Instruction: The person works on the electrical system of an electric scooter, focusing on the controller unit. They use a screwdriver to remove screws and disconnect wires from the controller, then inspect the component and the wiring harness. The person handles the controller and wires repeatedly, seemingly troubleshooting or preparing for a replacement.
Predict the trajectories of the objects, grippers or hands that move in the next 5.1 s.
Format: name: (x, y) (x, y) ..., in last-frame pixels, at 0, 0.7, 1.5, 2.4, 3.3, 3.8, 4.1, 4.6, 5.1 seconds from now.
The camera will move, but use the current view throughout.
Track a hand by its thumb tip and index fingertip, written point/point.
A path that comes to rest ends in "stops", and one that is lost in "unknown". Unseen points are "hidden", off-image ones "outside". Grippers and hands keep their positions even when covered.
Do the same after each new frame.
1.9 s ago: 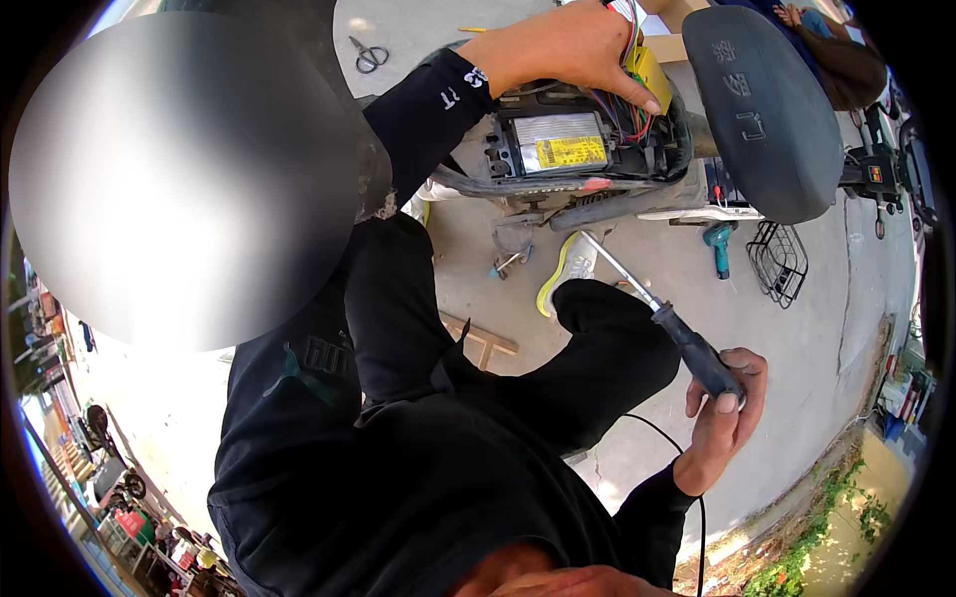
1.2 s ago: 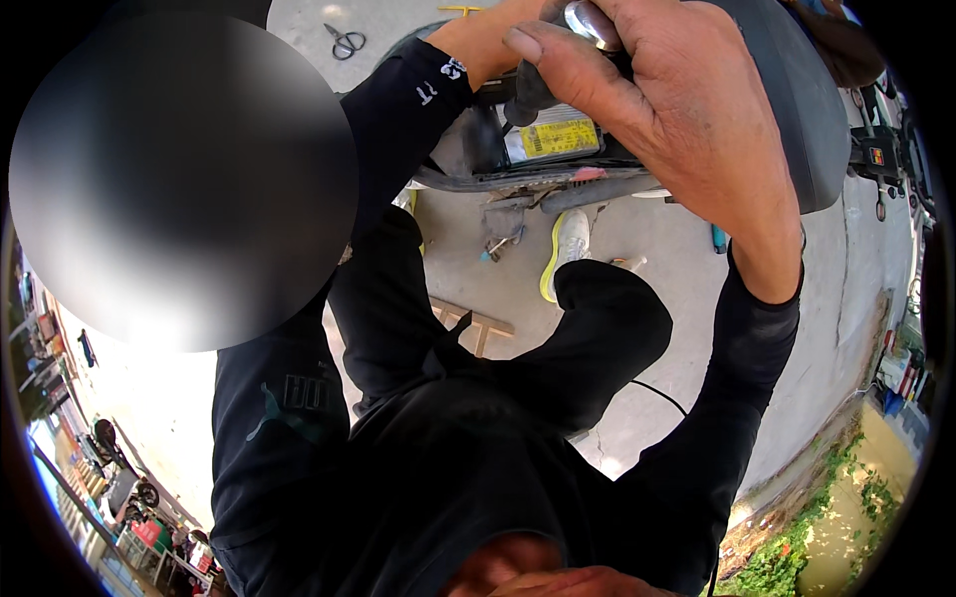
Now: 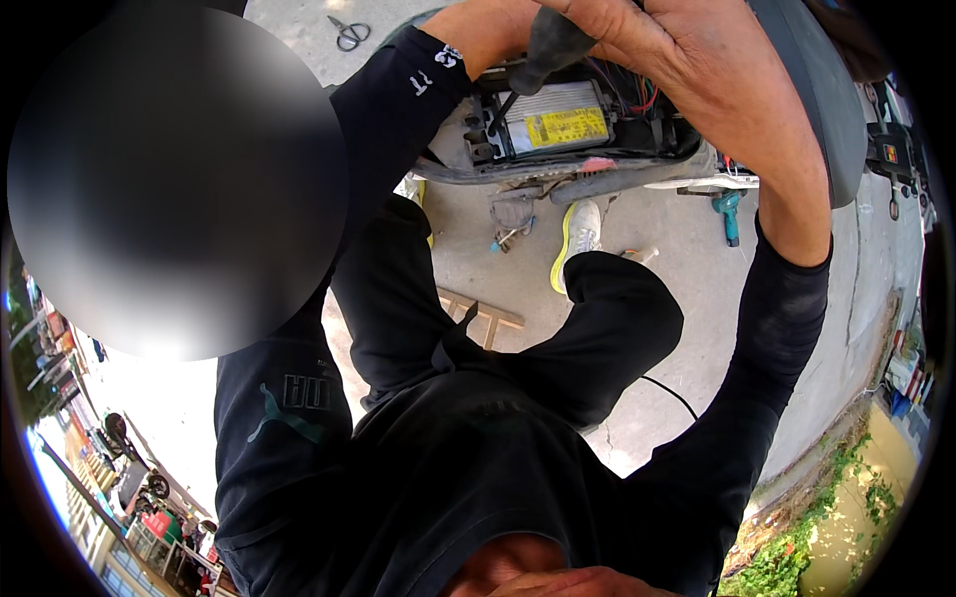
black-handled screwdriver: (532, 73) (523, 65) (506, 43) (532, 47) (528, 11) hidden hidden hidden (491, 11)
left hand: (621, 57)/(616, 17) (645, 48)/(642, 13) (503, 77)/(511, 38) (503, 84)/(515, 44) (535, 93)/(542, 45) (506, 75)/(505, 57) (507, 66)/(472, 18) (546, 79)/outside (553, 88)/(522, 37)
right hand: outside/(616, 6) outside (445, 5)/(528, 7) (514, 2)/outside (511, 65)/(557, 32) (469, 60)/(487, 25) (446, 47)/(449, 6) (519, 50)/(493, 8) (508, 53)/(544, 8)

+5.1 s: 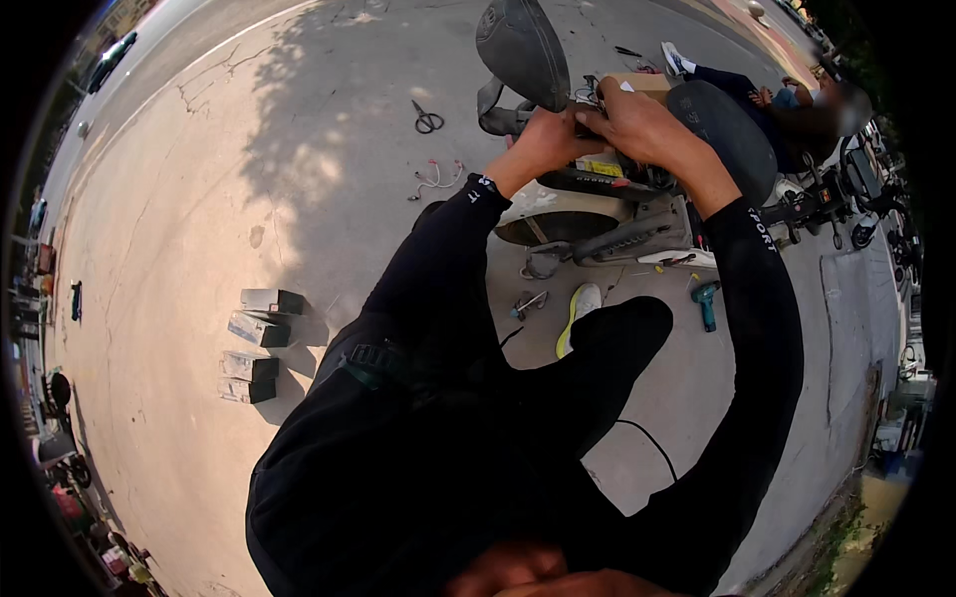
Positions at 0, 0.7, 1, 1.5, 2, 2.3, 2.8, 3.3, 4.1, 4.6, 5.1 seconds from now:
black-handled screwdriver: (589, 101) (605, 119) (615, 121) (611, 137) (618, 147) (635, 142) (688, 153) (707, 177) (730, 196) stops
left hand: (606, 147)/(593, 123) (572, 134)/(583, 129) (566, 139)/(579, 134) (576, 157)/(583, 145) (570, 157)/(575, 151) (573, 142)/(574, 139) (543, 161)/(540, 155) (541, 154)/(540, 147) (541, 146)/(549, 136) (548, 155)/(558, 150) (541, 152)/(551, 144)
right hand: (593, 121)/(609, 106) (607, 115)/(619, 99) (610, 109)/(623, 98) (618, 127)/(624, 101) (628, 142)/(634, 117) (653, 139)/(664, 118) (701, 155)/(720, 144) (718, 173)/(739, 163) (745, 188)/(762, 181) stops

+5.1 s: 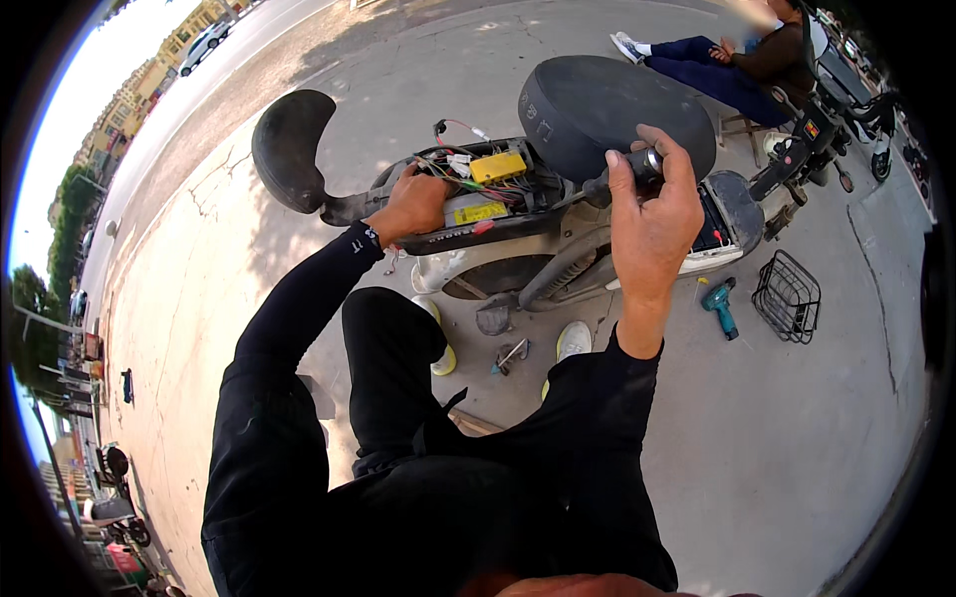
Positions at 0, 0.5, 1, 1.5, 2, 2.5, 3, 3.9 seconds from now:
black-handled screwdriver: (597, 188) (621, 186) (628, 187) (609, 189) (612, 193) (611, 193) (513, 191) hidden
left hand: (435, 211)/(448, 198) (438, 210)/(449, 200) (436, 213)/(450, 200) (435, 212)/(454, 198) (445, 216)/(462, 200) (446, 201)/(455, 189) (458, 217)/(456, 196) (458, 218)/(472, 184)
right hand: (615, 156)/(642, 134) (647, 144)/(674, 132) (657, 145)/(683, 134) (635, 149)/(660, 134) (638, 155)/(661, 140) (642, 153)/(668, 137) (521, 196)/(516, 175) (510, 214)/(493, 192)

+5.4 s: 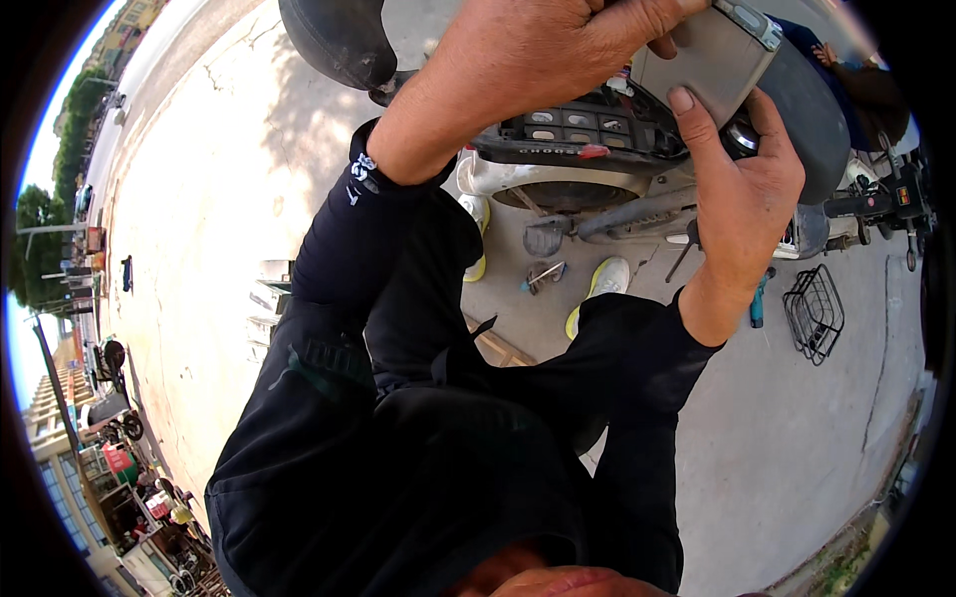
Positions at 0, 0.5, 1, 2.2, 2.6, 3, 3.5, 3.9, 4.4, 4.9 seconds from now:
black-handled screwdriver: (698, 228) (722, 275) hidden (638, 261) (618, 257) (642, 264) (676, 307) (700, 342) (705, 331) (722, 324)
silver controller with yellow label: (708, 60) (746, 107) (519, 221) (609, 228) (633, 254) (639, 244) (624, 247) (692, 235) (674, 242) (700, 239)
left hand: (692, 8)/outside (763, 50)/(766, 20) (485, 241)/(481, 218) (623, 284)/(623, 275) (580, 299)/(579, 298) (556, 279)/(558, 260) (599, 241)/(616, 223) (683, 254)/(691, 231) (660, 274)/(674, 236) (680, 218)/(688, 223)
right hand: (677, 92)/(711, 78) (705, 133)/(737, 111) (590, 235)/(578, 189) (559, 227)/(557, 211) (555, 221)/(565, 212) (570, 225)/(574, 213) (659, 240)/(671, 221) (703, 248)/(712, 242) (663, 256)/(695, 217) (695, 270)/(710, 221)

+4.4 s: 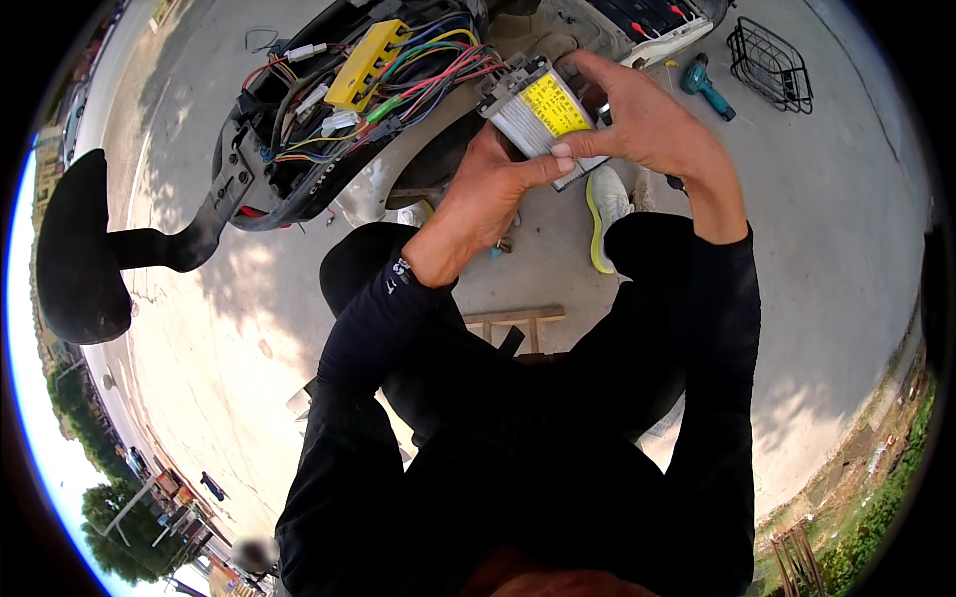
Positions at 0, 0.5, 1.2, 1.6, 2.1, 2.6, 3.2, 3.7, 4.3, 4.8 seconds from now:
black-handled screwdriver: (675, 181) (687, 159) (664, 176) (651, 186) (654, 152) (667, 152) stops
silver controller with yellow label: (547, 121) (561, 98) (559, 70) (552, 68) (559, 68) (562, 77) stops
left hand: (573, 162)/(559, 107) (537, 89)/(561, 82) (573, 102)/(566, 68) (572, 103)/(562, 65) (516, 53)/(553, 46) (569, 93)/(567, 67) (573, 107)/(570, 73) stops
right hand: (559, 141)/(562, 69) (603, 128)/(579, 60) (564, 61)/(616, 56) (570, 36)/(598, 43) (597, 40)/(595, 45) (599, 48)/(597, 52) stops

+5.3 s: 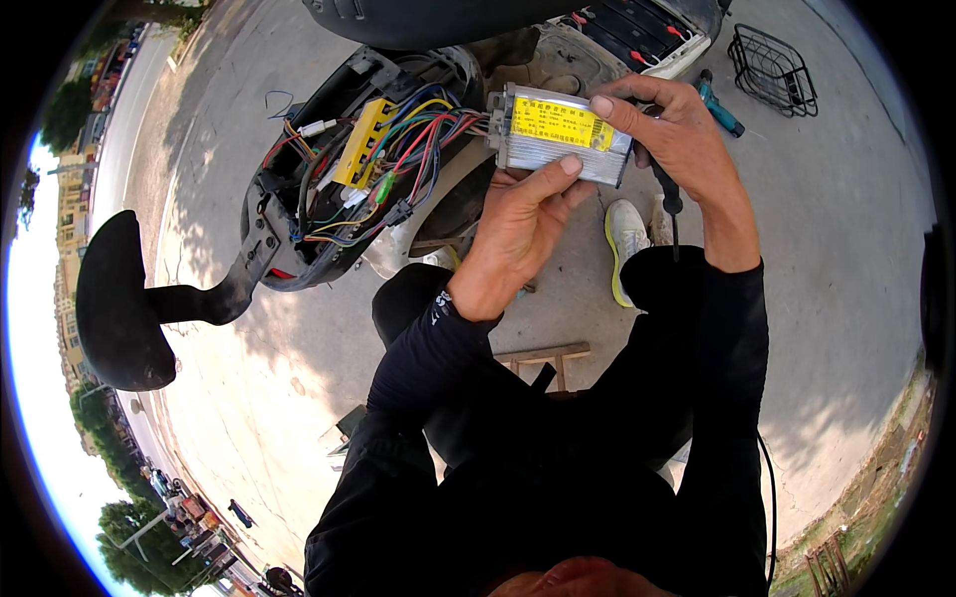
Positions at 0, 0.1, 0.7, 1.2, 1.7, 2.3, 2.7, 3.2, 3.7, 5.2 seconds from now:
black-handled screwdriver: (671, 197) (671, 197) (671, 197) (671, 197) (670, 197) (659, 218) (555, 296) (577, 261) (572, 241) (560, 238)
silver controller with yellow label: (563, 134) (563, 134) (562, 134) (560, 133) (561, 133) (513, 201) (445, 298) (476, 261) (465, 241) (459, 244)
multicolored wiring harness with yellow terminal block: (393, 145) (393, 145) (393, 145) (393, 145) (393, 145) (393, 145) (393, 145) (393, 145) (417, 151) (419, 168)
left hand: (569, 159)/(569, 131) (569, 159)/(569, 131) (569, 159)/(569, 131) (565, 162)/(563, 129) (569, 160)/(566, 125) (457, 192)/(533, 161) (455, 272)/(503, 280) (440, 271)/(445, 233) (370, 251)/(379, 224) (352, 310)/(366, 287)
right hand: (593, 104)/(596, 108) (593, 104)/(596, 108) (594, 103)/(595, 110) (601, 96)/(595, 105) (590, 133)/(592, 102) (601, 140)/(579, 115) (456, 269)/(442, 232) (479, 254)/(465, 204) (466, 225)/(462, 183) (478, 199)/(473, 163)

